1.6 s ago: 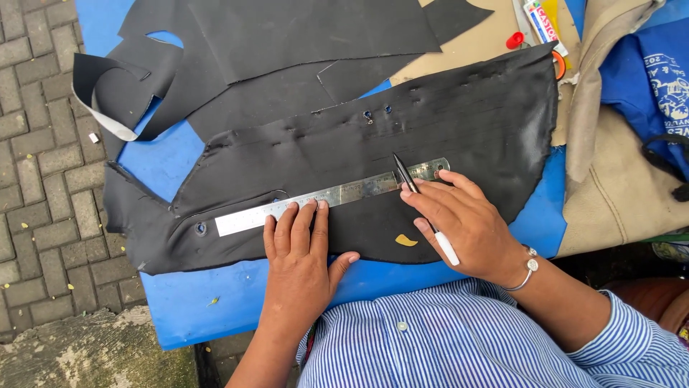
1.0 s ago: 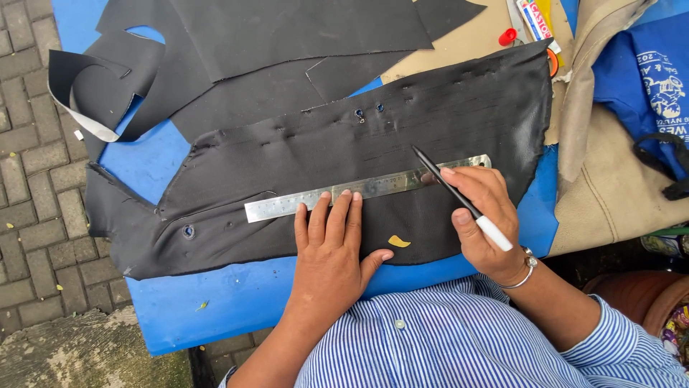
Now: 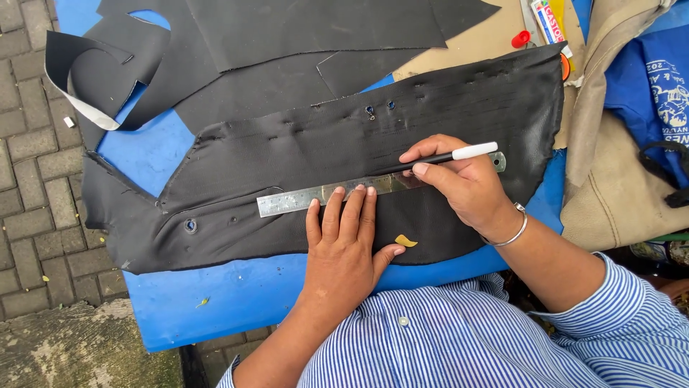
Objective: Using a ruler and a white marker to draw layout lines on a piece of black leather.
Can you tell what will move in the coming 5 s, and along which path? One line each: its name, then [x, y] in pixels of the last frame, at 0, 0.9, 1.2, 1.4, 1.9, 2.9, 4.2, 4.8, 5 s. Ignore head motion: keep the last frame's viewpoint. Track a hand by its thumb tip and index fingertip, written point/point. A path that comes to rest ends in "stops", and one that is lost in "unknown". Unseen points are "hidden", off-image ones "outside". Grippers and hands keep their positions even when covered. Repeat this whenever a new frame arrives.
steel ruler: [381, 184] [390, 183] [393, 182] [399, 182] [406, 180] [407, 182] [277, 223] [273, 232] [267, 235]
black marker pen with white cap: [436, 158] [523, 151] [530, 149] [522, 151] [519, 149] [575, 150] [420, 159] [243, 181] [231, 187]
left hand: [405, 245]/[371, 190] [405, 243]/[373, 190] [408, 241]/[374, 189] [418, 241]/[382, 188] [431, 233]/[393, 181] [488, 236]/[464, 177] [352, 274]/[328, 218] [304, 276]/[263, 235] [295, 280]/[250, 239]
right hand: [415, 166]/[404, 159] [499, 155]/[490, 149] [509, 153]/[497, 148] [501, 155]/[492, 150] [501, 153]/[491, 150] [552, 151]/[543, 145] [398, 164]/[390, 159] [225, 189]/[225, 192] [214, 190]/[212, 199]

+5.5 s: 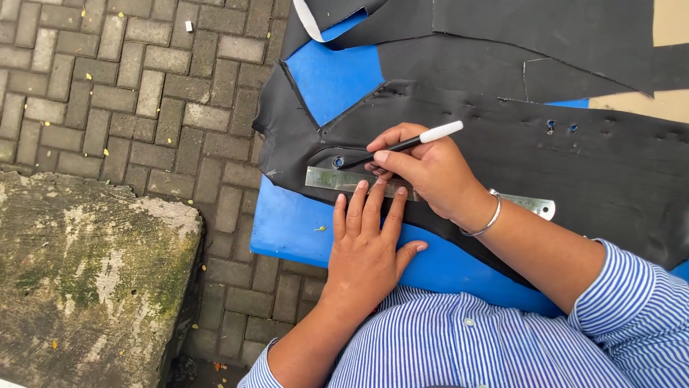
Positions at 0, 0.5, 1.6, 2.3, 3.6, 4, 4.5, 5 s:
steel ruler: [415, 192] [426, 194] [427, 193] [431, 193] [435, 192] [439, 193] [478, 198] [488, 200]
black marker pen with white cap: [402, 145] [369, 154] [454, 177] [497, 186] [598, 210] [592, 213] [605, 217] [676, 230]
left hand: [426, 242]/[403, 190] [424, 243]/[395, 192] [425, 242]/[399, 194] [429, 242]/[409, 192] [454, 237]/[430, 192] [488, 258]/[478, 203] [525, 265]/[516, 210] [531, 266]/[521, 211]
right hand: [375, 152]/[371, 145] [349, 162]/[342, 151] [431, 176]/[424, 172] [473, 184]/[467, 179] [565, 205]/[563, 196] [565, 207]/[563, 200] [575, 212]/[572, 203] [643, 223]/[636, 214]

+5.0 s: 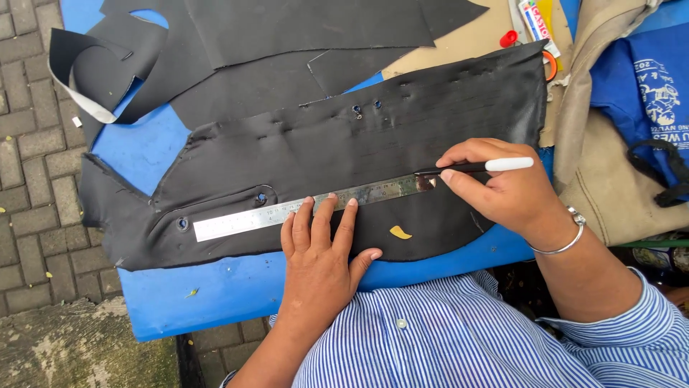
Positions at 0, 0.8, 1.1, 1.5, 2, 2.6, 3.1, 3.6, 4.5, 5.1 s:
steel ruler: [317, 206] [353, 197] [378, 190] [411, 179] [388, 186] [273, 234] [260, 240] [260, 238] [261, 236] [273, 233]
black marker pen with white cap: [474, 167] [512, 163] [544, 159] [583, 151] [592, 152] [273, 199] [173, 223] [163, 234] [286, 215] [392, 198]
left hand: [379, 249]/[351, 202] [413, 243]/[389, 193] [438, 237]/[415, 187] [468, 229]/[447, 176] [442, 240]/[421, 188] [331, 283]/[307, 230] [318, 287]/[297, 243] [317, 284]/[297, 242] [324, 285]/[297, 237] [337, 281]/[314, 233]
right hand: [447, 172]/[441, 165] [485, 167]/[482, 158] [514, 161]/[511, 151] [553, 150]/[550, 143] [554, 145]/[554, 136] [243, 211]/[233, 205] [160, 236]/[148, 231] [151, 248]/[139, 243] [271, 224]/[263, 221] [371, 206]/[366, 200]

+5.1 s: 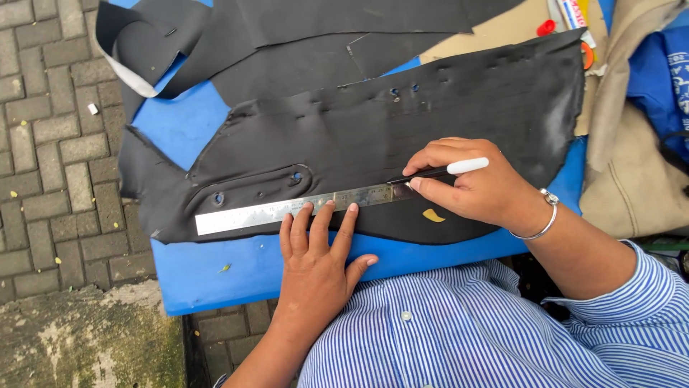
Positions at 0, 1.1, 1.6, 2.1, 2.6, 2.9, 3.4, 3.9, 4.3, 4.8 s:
steel ruler: [312, 206] [337, 200] [370, 195] [375, 192] [411, 187] [421, 184] [421, 184] [431, 181] [428, 182] [366, 187]
black marker pen with white cap: [436, 172] [449, 176] [508, 170] [507, 174] [504, 176] [504, 179] [561, 160] [590, 151] [605, 148] [491, 177]
left hand: [375, 255]/[353, 208] [398, 248]/[377, 201] [430, 245]/[409, 195] [426, 241]/[389, 194] [462, 236]/[432, 186] [470, 235]/[441, 184] [468, 235]/[443, 185] [469, 233]/[446, 185] [456, 236]/[444, 184] [420, 231]/[395, 182]
right hand: [414, 180]/[409, 174] [426, 181]/[419, 174] [482, 172]/[477, 166] [481, 172]/[481, 167] [481, 174]/[482, 169] [486, 173]/[487, 173] [534, 158]/[537, 156] [563, 152]/[561, 149] [571, 147]/[572, 142] [478, 182]/[467, 166]

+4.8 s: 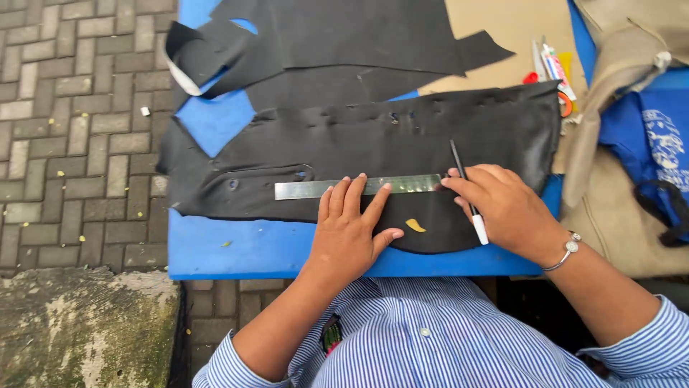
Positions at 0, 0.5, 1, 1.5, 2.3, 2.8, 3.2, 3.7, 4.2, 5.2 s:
steel ruler: [358, 186] [326, 166] [316, 129] [329, 129] [327, 127] [328, 129] [331, 129] [332, 128] [333, 127] [361, 127]
black marker pen with white cap: [468, 192] [422, 155] [411, 129] [301, 100] [278, 101] [348, 95] [353, 100] [358, 105] [413, 98] [417, 99]
left hand: [401, 232]/[385, 186] [346, 208]/[337, 165] [331, 188]/[311, 142] [329, 182]/[312, 138] [330, 179]/[312, 136] [331, 181]/[313, 137] [345, 180]/[319, 135] [368, 174]/[347, 133] [366, 175]/[348, 132] [412, 175]/[385, 133]
right hand: [457, 195]/[448, 180] [409, 164]/[404, 143] [401, 141]/[395, 123] [282, 105]/[267, 101] [268, 105]/[257, 104] [333, 105]/[326, 105] [341, 107]/[335, 109] [347, 108]/[341, 110] [398, 100]/[391, 104] [407, 101]/[398, 103]

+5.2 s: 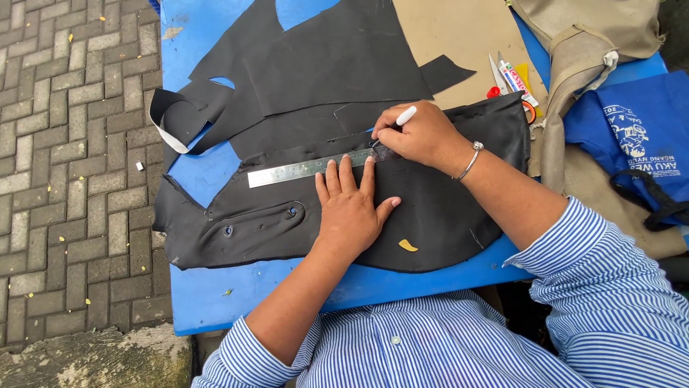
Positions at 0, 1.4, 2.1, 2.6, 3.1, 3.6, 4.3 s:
steel ruler: [344, 161] [358, 158] [376, 153] [383, 153] [386, 152] [386, 154] [323, 177]
black marker pen with white cap: [392, 128] [457, 113] [469, 111] [502, 106] [499, 108] [518, 102] [357, 130]
left hand: [400, 198]/[368, 162] [415, 195]/[380, 160] [442, 191]/[406, 152] [446, 189]/[406, 153] [461, 191]/[412, 154] [449, 195]/[412, 153] [354, 216]/[328, 176]
right hand: [383, 132]/[375, 134] [441, 117]/[432, 118] [451, 116]/[443, 117] [486, 109]/[477, 112] [483, 111]/[475, 112] [494, 104]/[487, 103] [341, 137]/[333, 125]

